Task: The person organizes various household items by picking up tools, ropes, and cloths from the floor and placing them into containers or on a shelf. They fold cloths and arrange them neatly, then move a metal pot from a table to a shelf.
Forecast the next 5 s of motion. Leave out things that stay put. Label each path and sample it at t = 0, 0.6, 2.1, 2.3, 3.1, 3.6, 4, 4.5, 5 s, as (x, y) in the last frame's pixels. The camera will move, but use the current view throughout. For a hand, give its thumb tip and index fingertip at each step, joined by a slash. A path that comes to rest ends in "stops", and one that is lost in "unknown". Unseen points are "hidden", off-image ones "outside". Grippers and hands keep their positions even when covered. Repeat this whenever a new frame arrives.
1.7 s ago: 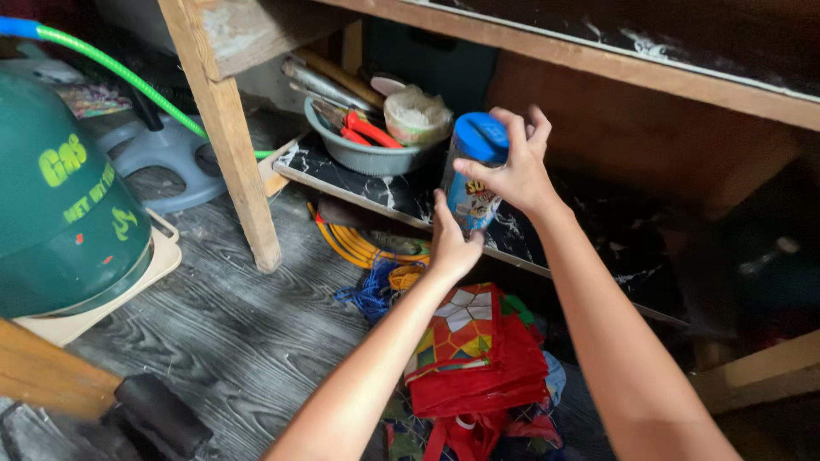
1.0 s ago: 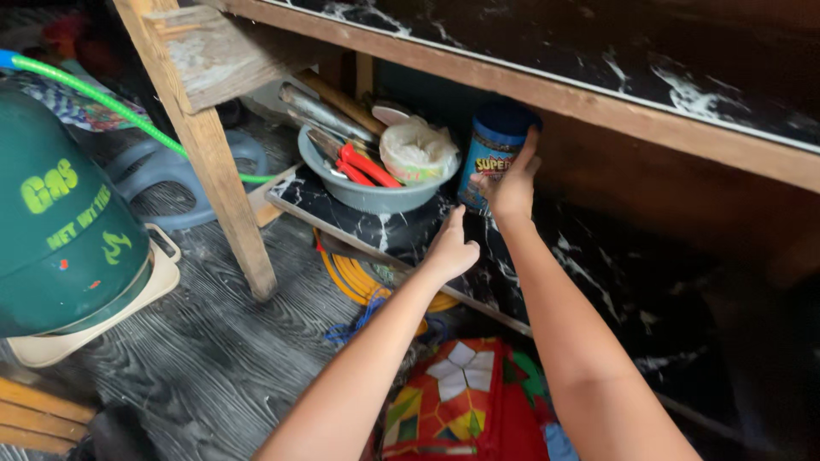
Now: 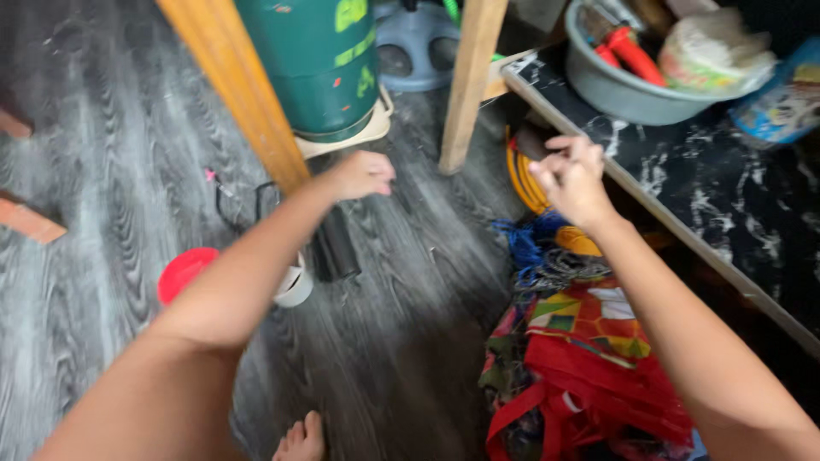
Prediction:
red-lidded jar of nails: (188, 275) (198, 285) (492, 154) (642, 146) (697, 137) (750, 116) (737, 139) stops
white paper cup: (293, 284) (293, 284) (701, 169) (763, 223) (753, 229) (760, 215) (703, 181) (657, 147) (757, 214)
left hand: (387, 192)/(389, 182) (227, 301)/(227, 228) (476, 165)/(546, 93) (633, 162)/(728, 88) (672, 199)/(638, 126) (698, 173)/(681, 114) (627, 180)/(636, 142) (648, 190)/(622, 125) (704, 247)/(718, 180)
right hand: (535, 171)/(540, 172) (340, 261)/(330, 247) (741, 206)/(753, 191) (798, 243)/(815, 237) (758, 257)/(811, 252) (758, 239)/(813, 234) (696, 206)/(745, 197) (676, 165)/(724, 151) (760, 241)/(812, 235)

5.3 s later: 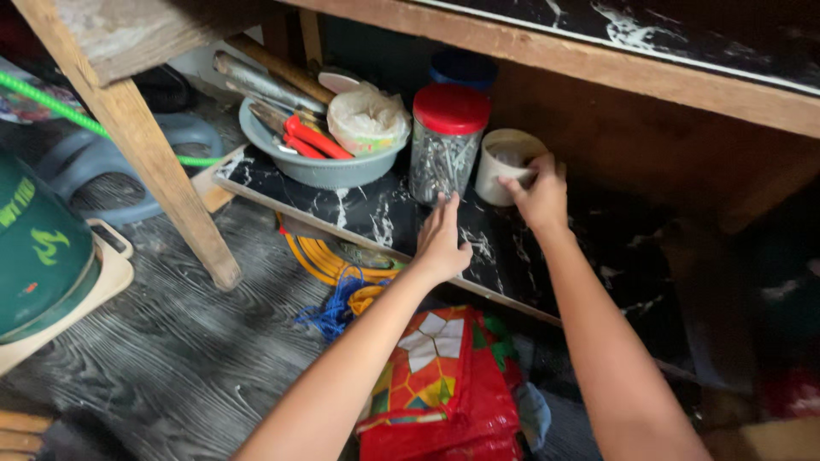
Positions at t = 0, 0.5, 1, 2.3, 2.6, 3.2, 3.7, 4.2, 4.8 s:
red folded bag with star pattern: (438, 384) (438, 384) (438, 384) (424, 393) (413, 408) (378, 441) (379, 432) (379, 441) (360, 430)
left hand: (466, 242)/(448, 190) (420, 242)/(410, 195) (295, 349)/(296, 310) (390, 374)/(373, 368) (413, 365)/(408, 351) (367, 371)/(374, 340) (321, 335)/(335, 309) (303, 314)/(302, 288) (242, 300)/(257, 302)
right hand: (503, 181)/(535, 168) (520, 143)/(541, 120) (379, 302)/(372, 293) (450, 359)/(480, 342) (434, 372)/(463, 339) (433, 404)/(451, 378) (460, 423)/(473, 400) (466, 450)/(509, 387) (521, 421)/(540, 381)

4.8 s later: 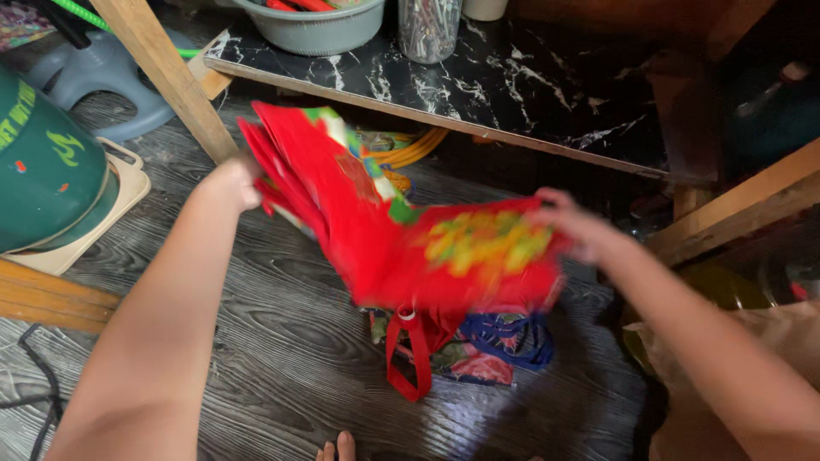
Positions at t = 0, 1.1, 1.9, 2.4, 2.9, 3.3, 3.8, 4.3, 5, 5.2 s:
red folded bag with star pattern: (397, 230) (427, 231) (525, 228) (579, 124) (671, 87) (665, 64) (661, 73) stops
blue rose-print bag: (487, 346) (487, 346) (487, 346) (487, 346) (487, 346) (487, 346) (487, 346) (464, 299) (452, 224) (442, 217)
left hand: (274, 144)/(287, 148) (366, 150)/(382, 145) (432, 182)/(446, 172) (500, 115)/(494, 116) (581, 105)/(570, 77) (592, 126)/(580, 100) (496, 145)/(504, 133) (422, 247)/(433, 239) (426, 190)/(433, 165) (397, 171)/(405, 151)
right hand: (528, 218)/(542, 196) (528, 184)/(507, 194) (587, 196)/(583, 161) (656, 117)/(672, 100) (634, 155)/(628, 111) (618, 125)/(619, 88) (565, 133)/(569, 111) (483, 259)/(492, 244) (544, 153)/(527, 145) (600, 146)/(583, 136)

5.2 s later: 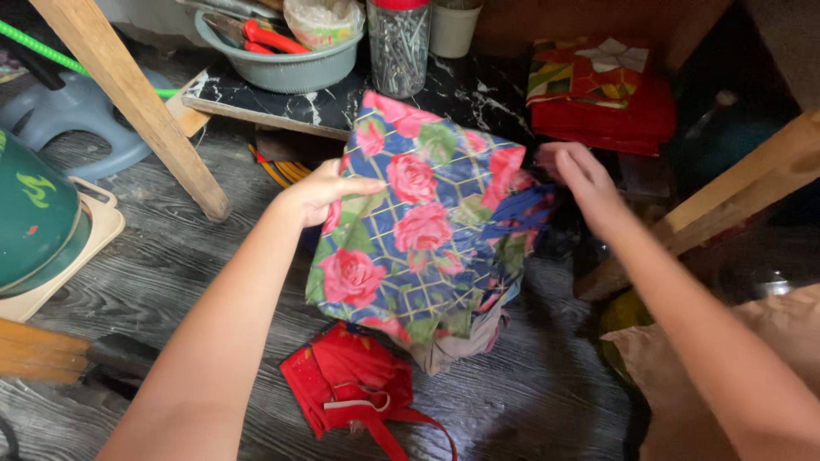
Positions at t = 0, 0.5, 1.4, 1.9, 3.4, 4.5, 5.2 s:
blue rose-print bag: (423, 224) (418, 219) (659, 67) (619, 64) (573, 87) stops
small red tote bag: (348, 384) (348, 384) (348, 384) (348, 384) (348, 384) (343, 371) (380, 264)
round red patterned pot holder: (428, 227) (428, 227) (428, 227) (428, 227) (418, 248) (365, 275) (366, 288)
beige-gray cloth: (461, 341) (461, 341) (461, 341) (461, 341) (447, 306) (446, 291) (446, 291)
left hand: (378, 187)/(384, 169) (371, 179)/(372, 172) (569, 89)/(546, 80) (556, 95)/(550, 86) (410, 297)/(422, 260) (347, 296)/(323, 252) (346, 214)/(359, 254)
right hand: (558, 154)/(544, 148) (482, 238)/(502, 201) (674, 104)/(694, 136) (598, 103)/(586, 105) (469, 302)/(467, 268) (355, 353)/(372, 328) (402, 243)/(405, 223)

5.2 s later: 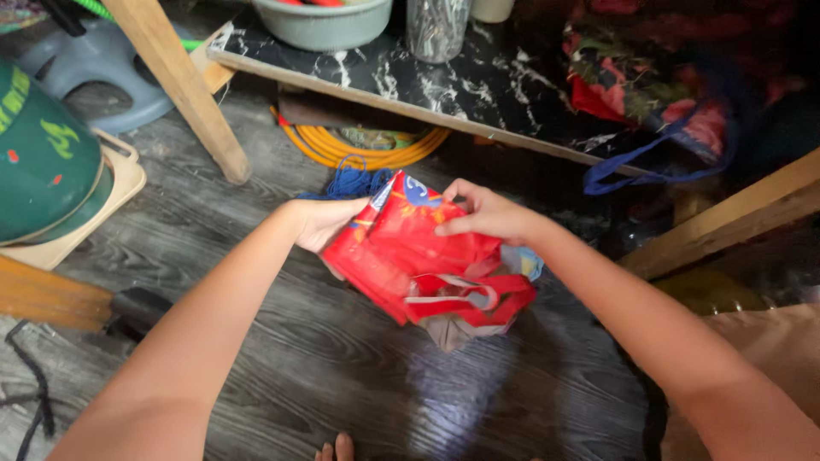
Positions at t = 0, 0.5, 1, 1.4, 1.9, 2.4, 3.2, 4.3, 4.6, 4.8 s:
small red tote bag: (413, 250) (472, 173) (673, 9) outside (637, 19) (602, 22) (387, 121) (7, 390) outside outside
left hand: (381, 197)/(390, 237) (451, 145)/(455, 140) (493, 72)/(488, 65) (546, 86)/(544, 77) (567, 76)/(534, 58) (534, 79)/(514, 50) (373, 111)/(363, 99) (39, 398)/(73, 419) (152, 322)/(155, 332) (183, 274)/(184, 291)
right hand: (440, 233)/(444, 210) (527, 154)/(516, 144) (733, 38)/(738, 36) outside (686, 65)/(709, 30) (626, 88)/(689, 4) (453, 173)/(431, 113) (233, 309)/(214, 298) (324, 228)/(307, 222) (382, 208)/(372, 198)

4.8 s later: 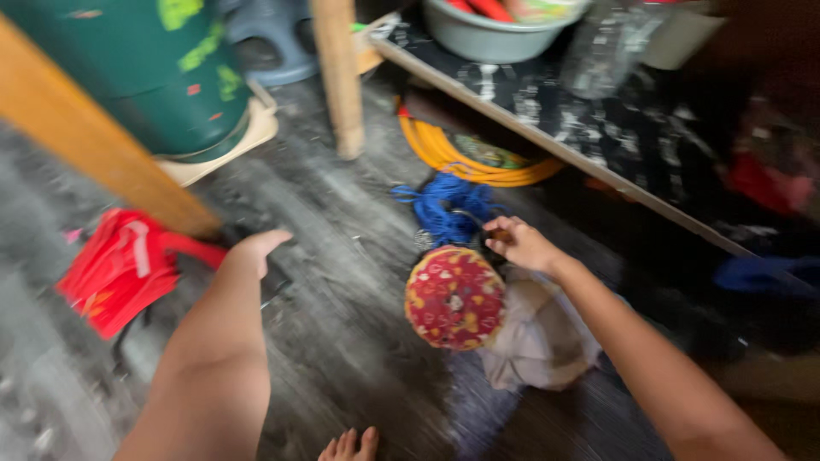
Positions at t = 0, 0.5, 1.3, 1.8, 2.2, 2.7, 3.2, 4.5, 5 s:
black plastic roll: (263, 262) (259, 258) (682, 126) (696, 187) (643, 175) (689, 122) (673, 80) (650, 109) (650, 109)
beige-gray cloth: (538, 336) (538, 336) (538, 336) (538, 336) (538, 336) (538, 336) (538, 336) (544, 334) (567, 304)
left hand: (291, 233)/(282, 246) (295, 275)/(263, 288) (605, 202)/(596, 164) (642, 166)/(620, 158) (637, 170)/(600, 153) (662, 154)/(653, 133) (645, 153)/(635, 133) (483, 265)/(498, 259) (540, 303)/(540, 266)
right hand: (493, 244)/(485, 231) (553, 278)/(550, 263) (612, 161)/(593, 155) (646, 205)/(623, 197) (594, 223)/(617, 201) (636, 170)/(680, 142) (635, 125)/(660, 87) (581, 330)/(587, 317) (601, 245)/(607, 242)

